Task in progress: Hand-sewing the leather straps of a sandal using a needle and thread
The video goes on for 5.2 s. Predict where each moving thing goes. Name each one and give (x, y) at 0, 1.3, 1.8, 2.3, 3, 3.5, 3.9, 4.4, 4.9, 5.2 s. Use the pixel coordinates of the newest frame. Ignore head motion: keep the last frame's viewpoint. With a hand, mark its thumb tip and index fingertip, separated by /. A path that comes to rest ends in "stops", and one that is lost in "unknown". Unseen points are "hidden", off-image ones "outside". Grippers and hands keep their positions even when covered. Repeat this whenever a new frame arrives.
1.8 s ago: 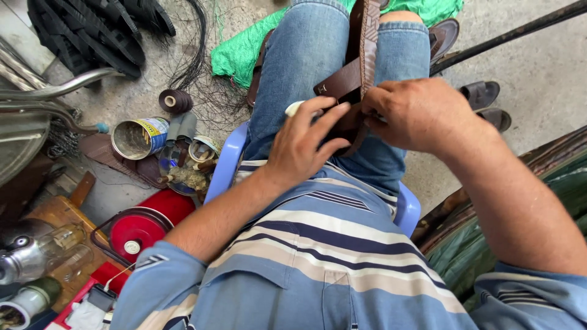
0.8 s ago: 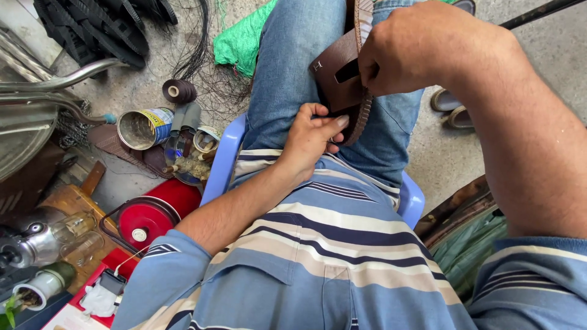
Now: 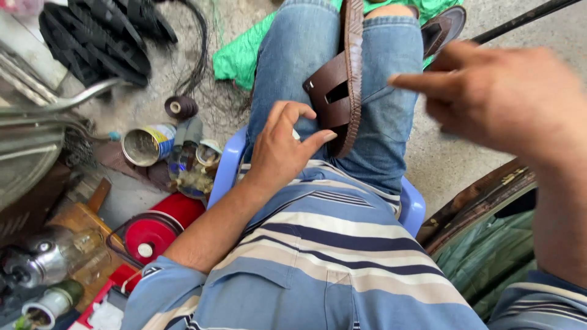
brown leather sandal: (341, 81) (347, 84) (345, 83) (345, 86) (343, 83) (353, 80) (353, 77) (341, 88) (341, 85) (337, 87)
brass-handled sewing awl: hidden hidden (402, 123) (396, 127) (372, 126) (364, 120) hidden hidden hidden hidden
dark sewing thread: hidden (327, 143) (368, 124) hidden hidden hidden hidden hidden hidden hidden
left hand: (331, 136)/(311, 119) (318, 153)/(321, 133) (333, 202)/(342, 214) (333, 149)/(337, 140) (282, 128)/(284, 110) (343, 121)/(343, 121) (346, 119)/(347, 119) (309, 166)/(312, 160) (328, 145)/(329, 137) (343, 136)/(323, 130)
right hand: (435, 102)/(399, 76) (525, 71)/(544, 44) (376, 123)/(379, 121) (366, 126)/(368, 119) (388, 138)/(367, 120) (377, 135)/(362, 119) (368, 124)/(369, 118) (364, 115)/(361, 118) (362, 102)/(366, 107) (353, 104)/(358, 103)

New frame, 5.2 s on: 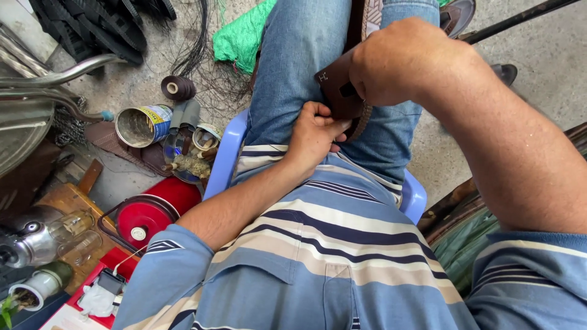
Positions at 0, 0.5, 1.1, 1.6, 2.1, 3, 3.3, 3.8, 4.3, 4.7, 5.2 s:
brown leather sandal: (347, 69) (356, 69) (364, 56) (359, 61) (356, 64) (355, 64) (356, 64) (352, 68) (362, 58) (365, 56) (368, 57)
brass-handled sewing awl: hidden hidden (396, 104) (420, 100) (404, 110) (407, 105) (408, 103) (425, 133) (381, 103) (378, 99) hidden
left hand: (349, 121)/(329, 115) (345, 126)/(329, 121) (360, 102)/(361, 95) (354, 128)/(355, 124) (327, 134)/(329, 125) (339, 133)/(345, 125) (337, 138)/(343, 125) (235, 110)/(234, 99) (351, 134)/(349, 87) (355, 131)/(356, 85) (367, 129)/(371, 83)
right hand: (364, 86)/(369, 86) (377, 97)/(360, 97) (378, 121)/(370, 82) (415, 106)/(410, 94) (411, 114)/(408, 100) (375, 104)/(378, 100) (376, 104)/(378, 99) (432, 149)/(414, 126) (401, 108)/(376, 95) (402, 106)/(376, 96) (397, 111)/(382, 97)

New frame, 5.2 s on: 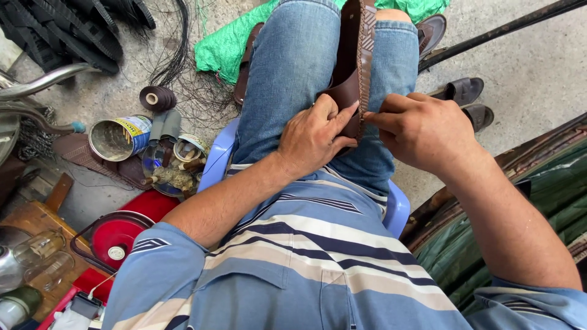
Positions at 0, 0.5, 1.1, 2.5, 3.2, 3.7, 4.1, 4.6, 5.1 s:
brown leather sandal: (354, 75) (349, 78) (343, 83) (345, 85) (353, 78) (348, 88) (345, 83) (344, 86) (341, 81)
brass-handled sewing awl: hidden hidden hidden hidden (400, 113) (444, 113) (543, 107) (394, 127) (391, 127)
left hand: (353, 143)/(357, 100) (341, 143)/(339, 105) (322, 175)/(326, 172) (328, 140)/(315, 136) (355, 126)/(354, 122) (339, 153)/(340, 152) (337, 153)/(342, 131) (326, 216)/(331, 226) (323, 151)/(319, 149)
right hand: (383, 129)/(368, 115) (361, 125)/(368, 114) (366, 109)/(360, 112) (392, 117)/(364, 109) (369, 120)/(373, 121) (443, 114)/(427, 120) (475, 104)/(470, 89) (371, 129)/(373, 128) (364, 130)/(365, 126)

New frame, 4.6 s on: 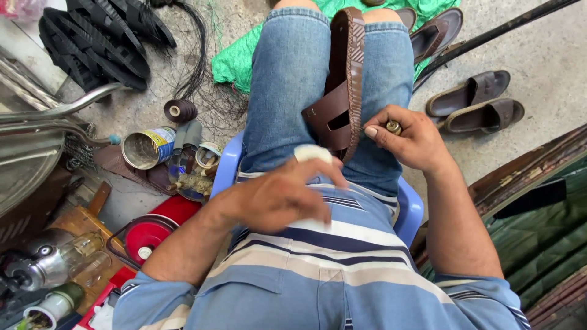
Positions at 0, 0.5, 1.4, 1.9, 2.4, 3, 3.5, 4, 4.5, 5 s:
left hand: (315, 215)/(321, 224) (323, 153)/(322, 151) (212, 139)/(204, 148) (331, 135)/(333, 124) (340, 134)/(334, 130) (329, 139)/(330, 133) (308, 181)/(312, 177) (329, 154)/(330, 144) (346, 139)/(328, 130) (349, 153)/(330, 146)
right hand: (369, 129)/(372, 129) (362, 131)/(363, 127) (409, 124)/(394, 99) (376, 131)/(350, 120) (375, 137)/(353, 122) (356, 123)/(359, 124) (365, 116)/(364, 123) (371, 112)/(365, 117) (371, 112)/(372, 110) (373, 117)/(370, 121)

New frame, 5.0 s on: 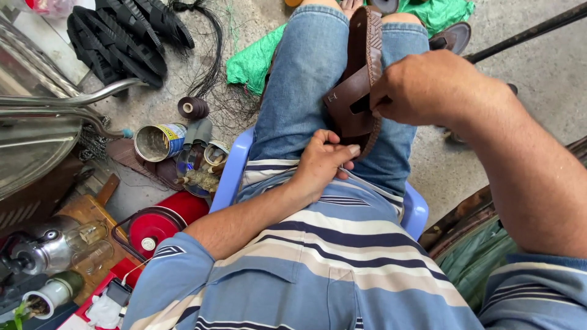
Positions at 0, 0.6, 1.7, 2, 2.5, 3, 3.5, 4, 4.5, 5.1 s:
brown leather sandal: (360, 89) (357, 90) (349, 91) (348, 93) (349, 101) (354, 96) stops
brass-handled sewing awl: hidden hidden (394, 108) (413, 114) (409, 120) (406, 126) (403, 132) (395, 110) (399, 121) (410, 145)
dark sewing thread: hidden hidden hidden hidden (409, 128) (373, 138) (339, 147) (339, 195) (333, 150) (370, 140)
left hand: (357, 147)/(338, 141) (358, 138)/(336, 132) (348, 110)/(348, 103) (354, 143)/(353, 140) (348, 157)/(346, 155) (348, 152)/(348, 149) (330, 152)/(331, 136) (324, 230)/(330, 249) (325, 156)/(325, 149) (277, 157)/(283, 157)
right hand: (382, 108)/(379, 114) (379, 110)/(372, 113) (365, 115)/(359, 107) (381, 121)/(396, 116) (488, 125)/(505, 133) (391, 150)/(387, 123) (380, 132)/(384, 121) (370, 113)/(372, 108) (371, 125)/(371, 122) (380, 142)/(379, 135)

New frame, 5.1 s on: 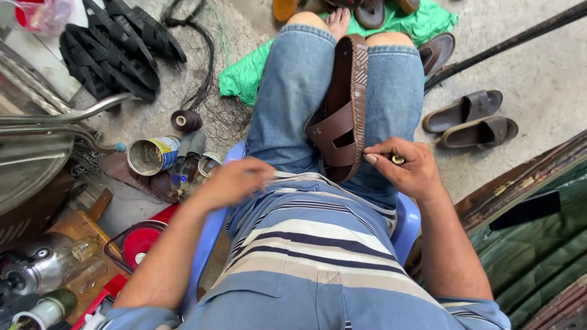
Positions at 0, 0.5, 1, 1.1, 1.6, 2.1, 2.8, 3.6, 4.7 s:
brown leather sandal: (342, 112) (345, 110) (350, 105) (352, 107) (353, 106) (353, 106) (352, 107) (345, 114) (355, 106)
brass-handled sewing awl: (398, 159) (412, 154) (384, 159) (385, 159) (385, 158) (387, 158) (387, 158) (391, 171) (371, 142)
left hand: (271, 172)/(276, 171) (334, 158)/(335, 146) (346, 162)/(344, 166) (344, 158)/(347, 161) (345, 135)/(338, 131) (346, 160)/(345, 167) (346, 148)/(343, 148) (63, 51)/(60, 51) (351, 159)/(344, 139)
right hand: (370, 156)/(368, 149) (380, 162)/(385, 138) (354, 167)/(373, 148) (356, 166)/(375, 148) (355, 165)/(375, 148) (356, 165)/(377, 149) (356, 164)/(375, 149) (364, 176)/(372, 167) (392, 149)/(368, 139)

